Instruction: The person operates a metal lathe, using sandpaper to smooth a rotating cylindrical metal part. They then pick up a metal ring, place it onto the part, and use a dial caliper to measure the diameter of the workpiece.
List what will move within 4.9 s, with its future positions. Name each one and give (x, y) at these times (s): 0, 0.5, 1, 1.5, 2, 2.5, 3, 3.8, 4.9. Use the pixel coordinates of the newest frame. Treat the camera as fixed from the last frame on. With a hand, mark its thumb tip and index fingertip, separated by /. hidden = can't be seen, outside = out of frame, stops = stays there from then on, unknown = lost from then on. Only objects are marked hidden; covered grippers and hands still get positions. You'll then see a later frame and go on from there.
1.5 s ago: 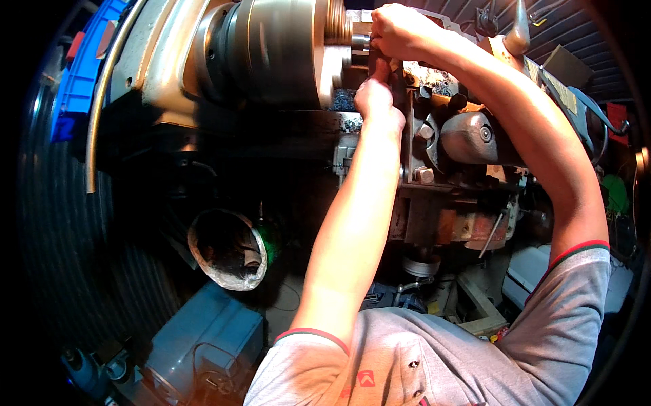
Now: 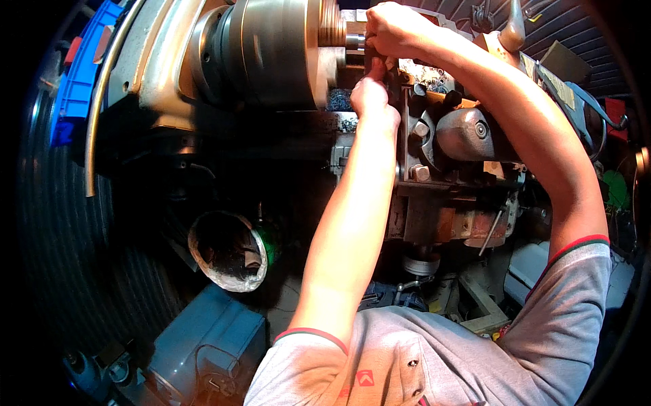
dark reddish-brown sandpaper: (373, 55) (373, 56) (372, 60) (373, 227) (388, 225) stops
metal ring bearing: hidden hidden (375, 211) (375, 211) (375, 211) (375, 211) (370, 212) (387, 216) (419, 289)
thin metal control lever: (259, 211) (259, 211) (259, 211) (259, 211) (259, 211) (255, 200) (269, 205) (274, 203) (267, 205)
left hand: (376, 57)/(379, 60) (374, 56)/(379, 62) (331, 111)/(331, 97) (360, 234)/(357, 228) (348, 228)/(336, 212) (260, 202)/(253, 205) (275, 216)/(269, 216) (289, 223)/(279, 218) (298, 223)/(295, 222)
right hand: (377, 40)/(379, 41) (371, 28)/(369, 33) unknown

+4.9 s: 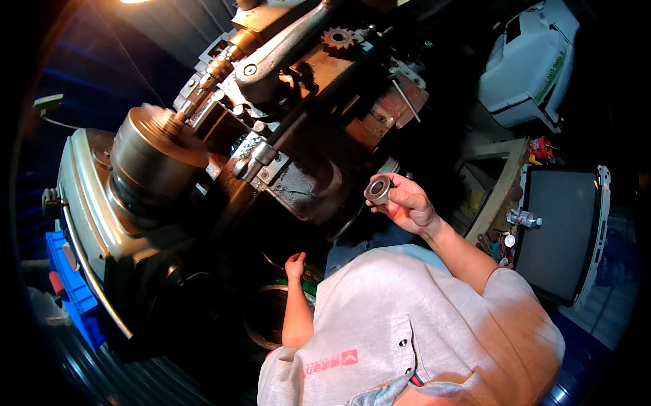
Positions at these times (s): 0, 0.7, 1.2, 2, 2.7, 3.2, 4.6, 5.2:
metal ring bearing: (378, 190) (370, 169) (336, 91) (337, 80) (303, 63) (177, 82) (202, 96) (199, 100)
left hand: (304, 252)/(302, 254) (310, 272)/(309, 275) (318, 280)/(318, 282) (308, 271)/(309, 272) (313, 272)/(313, 273) (318, 272)/(319, 274) unknown
right hand: (394, 195)/(374, 179) (386, 177)/(366, 157) (356, 114)/(320, 71) (348, 98)/(333, 63) (319, 83)/(294, 42) (178, 86)/(179, 75) (210, 97)/(197, 86) (206, 104)/(191, 94)

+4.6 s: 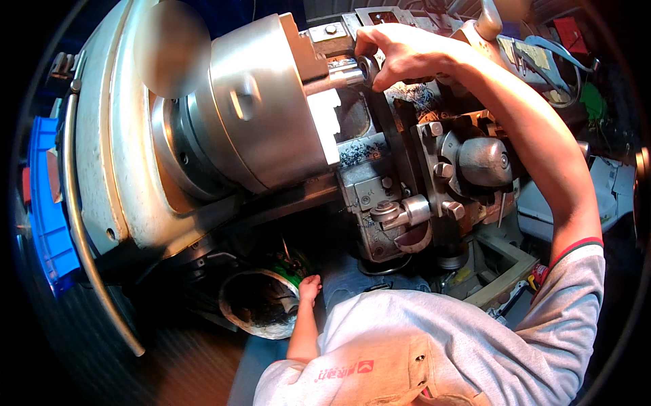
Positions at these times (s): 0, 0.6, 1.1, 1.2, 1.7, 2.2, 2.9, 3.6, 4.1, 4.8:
metal ring bearing: (367, 70) (363, 74) (360, 75) (360, 75) (358, 75) (357, 76) (360, 76) (355, 78) (350, 77) (349, 76)
right hand: (381, 83)/(366, 53) (374, 90)/(355, 57) (371, 89)/(355, 56) (371, 89)/(354, 55) (371, 92)/(357, 59) (369, 96)/(361, 64) (368, 94)/(368, 72) (363, 90)/(365, 71) (364, 94)/(364, 74) (357, 92)/(361, 74)

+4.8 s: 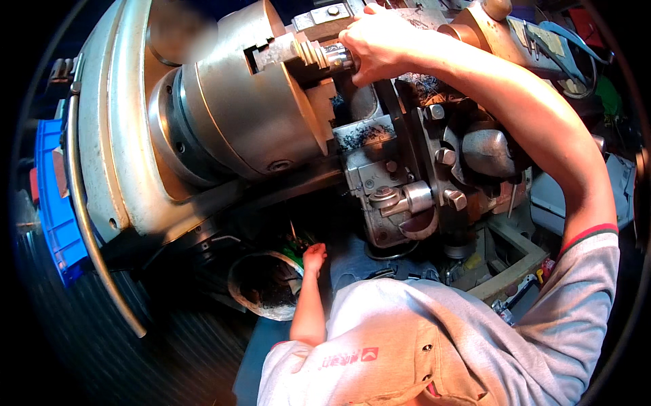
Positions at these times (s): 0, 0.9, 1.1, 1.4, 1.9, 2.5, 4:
metal ring bearing: (351, 57) (354, 58) (350, 57) (355, 58) (358, 58) (368, 53) (354, 57)
right hand: (360, 73)/(364, 55) (360, 73)/(361, 50) (362, 74)/(363, 54) (360, 78)/(362, 57) (364, 78)/(363, 57) (382, 73)/(380, 47) (364, 68)/(364, 55)

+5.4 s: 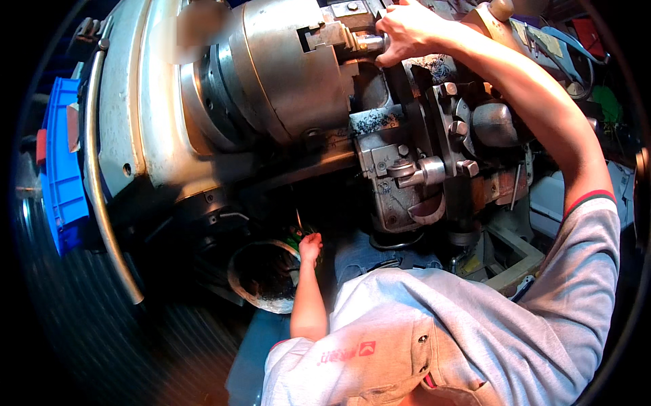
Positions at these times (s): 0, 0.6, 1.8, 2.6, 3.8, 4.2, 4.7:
metal ring bearing: (387, 43) hidden hidden hidden (415, 198) stops
steel dial caliper: hidden hidden (433, 369) hidden (343, 17) (329, 10) (325, 14)
right hand: (386, 66)/(386, 43) (484, 237)/(503, 188) (428, 370)/(427, 370) (421, 374)/(422, 375) (405, 99)/(377, 96) (378, 64)/(367, 64) (351, 71)/(340, 69)

